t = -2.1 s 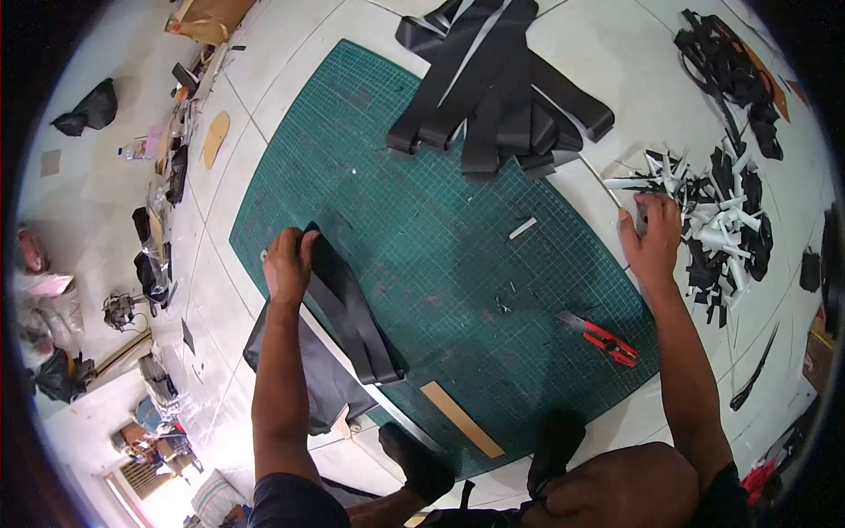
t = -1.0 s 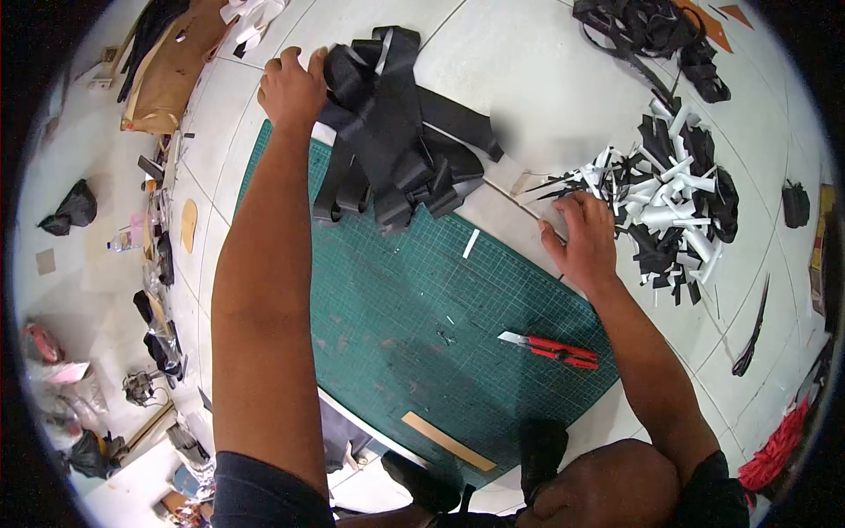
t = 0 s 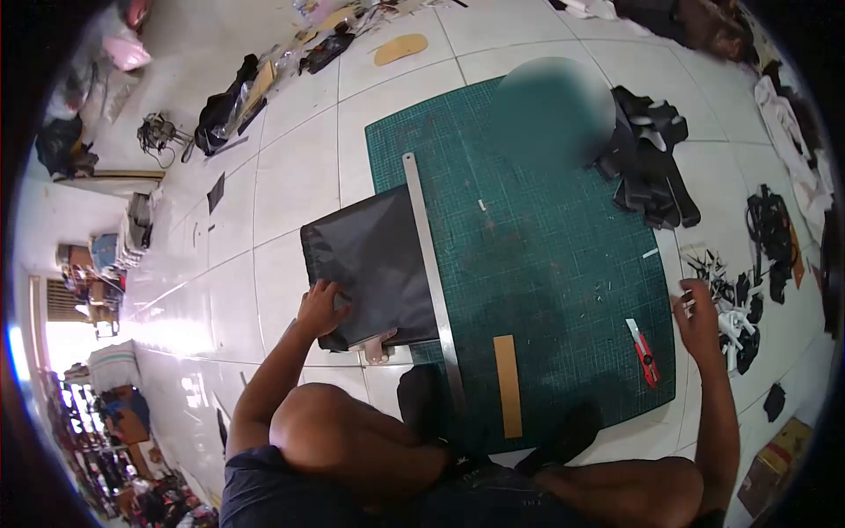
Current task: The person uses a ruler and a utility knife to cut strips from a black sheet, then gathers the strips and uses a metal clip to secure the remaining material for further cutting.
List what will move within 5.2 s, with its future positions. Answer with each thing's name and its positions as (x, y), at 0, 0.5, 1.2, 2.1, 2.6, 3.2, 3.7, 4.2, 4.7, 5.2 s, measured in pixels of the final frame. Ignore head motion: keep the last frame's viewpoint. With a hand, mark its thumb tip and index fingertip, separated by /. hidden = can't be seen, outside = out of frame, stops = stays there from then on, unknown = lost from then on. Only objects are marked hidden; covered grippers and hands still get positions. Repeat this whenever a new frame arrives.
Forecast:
folded black sheet: (371, 268) (378, 271) (377, 269) (378, 267) (476, 273) (517, 297) stops
long steel ruler: (433, 275) (433, 275) (401, 260) (412, 264) (490, 247) (526, 261) stops
large metal clip: (375, 347) (375, 347) (375, 347) (383, 345) (493, 357) (525, 387) stops
left hand: (346, 307)/(337, 287) (323, 276)/(309, 274) (321, 288)/(316, 289) (329, 291)/(327, 286) (417, 300)/(421, 293) (459, 330)/(454, 318) (375, 387)/(372, 382) (436, 415)/(426, 377) (385, 493)/(369, 483) (449, 459)/(437, 449)
right hand: (676, 301)/(683, 287) (445, 344)/(464, 330) (412, 312)/(429, 297) (430, 287)/(445, 285) (547, 281)/(560, 278) (591, 334)/(602, 326) (597, 343)/(603, 335) stops

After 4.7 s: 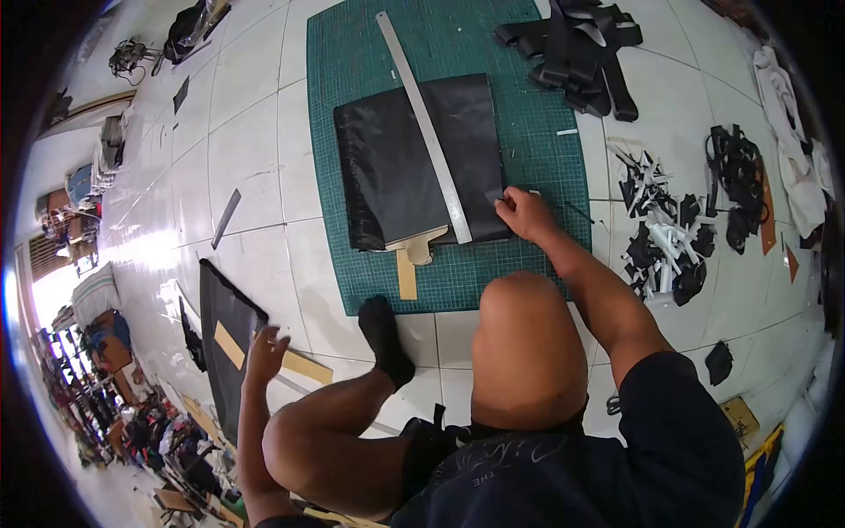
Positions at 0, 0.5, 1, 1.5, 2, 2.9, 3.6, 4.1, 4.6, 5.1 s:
long steel ruler: (425, 124) (425, 124) (425, 124) (425, 124) (425, 124) (432, 140) (429, 134) (429, 134) (430, 133) (455, 175)
large metal clip: (417, 244) (417, 244) (417, 244) (417, 244) (417, 244) (417, 244) (414, 243) (485, 320) (505, 340) (525, 361)
tan cardboard strip: (407, 275) (407, 275) (407, 275) (416, 273) (449, 312) (599, 252) stops
left hand: (285, 339)/(274, 329) (340, 307)/(334, 298) (363, 262)/(347, 242) (342, 296)/(335, 286) (341, 268)/(332, 254) (419, 190)/(419, 162) (424, 187)/(419, 146) stops
right hand: (496, 203)/(506, 205) (496, 201)/(509, 203) (469, 294)/(462, 284) (419, 327)/(407, 314) (421, 301)/(410, 293) (466, 247)/(478, 249) (416, 244)/(431, 249) (483, 328)/(498, 320) (446, 207)/(460, 191) (474, 292)/(490, 276)

